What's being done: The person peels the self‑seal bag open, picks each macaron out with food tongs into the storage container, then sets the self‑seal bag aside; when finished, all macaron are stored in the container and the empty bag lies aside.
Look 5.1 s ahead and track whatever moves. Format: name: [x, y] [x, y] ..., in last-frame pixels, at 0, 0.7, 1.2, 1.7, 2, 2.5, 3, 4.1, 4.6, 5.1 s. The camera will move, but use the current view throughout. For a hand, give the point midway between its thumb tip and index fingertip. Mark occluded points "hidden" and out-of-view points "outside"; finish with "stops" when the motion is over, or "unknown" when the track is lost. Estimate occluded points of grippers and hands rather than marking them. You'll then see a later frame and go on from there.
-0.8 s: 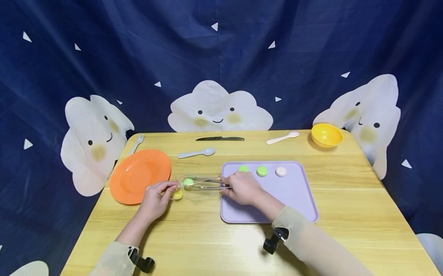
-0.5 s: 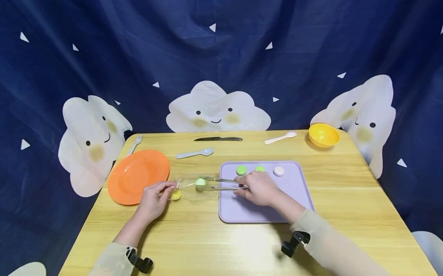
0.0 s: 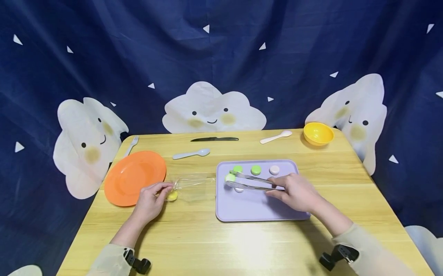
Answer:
metal food tongs: [256, 182] [283, 190] [268, 184] [230, 184] [213, 184] [200, 186] [196, 192] [241, 181] [282, 180] [300, 186]
green macaron: [230, 179] [257, 184] stops
yellow macaron: [172, 195] [172, 195] [172, 195] [172, 195] [172, 195] [172, 195] hidden [217, 182] [255, 175] [275, 180]
right hand: [265, 190] [292, 198] [277, 192] [241, 192] [222, 190] [208, 195] [202, 199] [250, 188] [291, 186] [311, 194]

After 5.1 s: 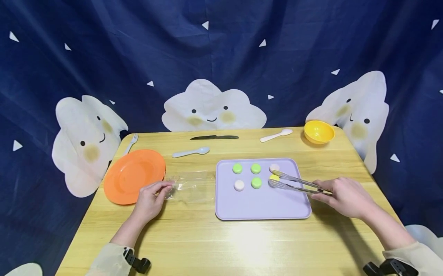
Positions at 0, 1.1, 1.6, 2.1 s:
metal food tongs: [300, 185] [327, 173] [338, 177] [337, 177]
left hand: [170, 187] [173, 186] [177, 188] [179, 192]
right hand: [311, 193] [331, 182] [344, 186] [343, 192]

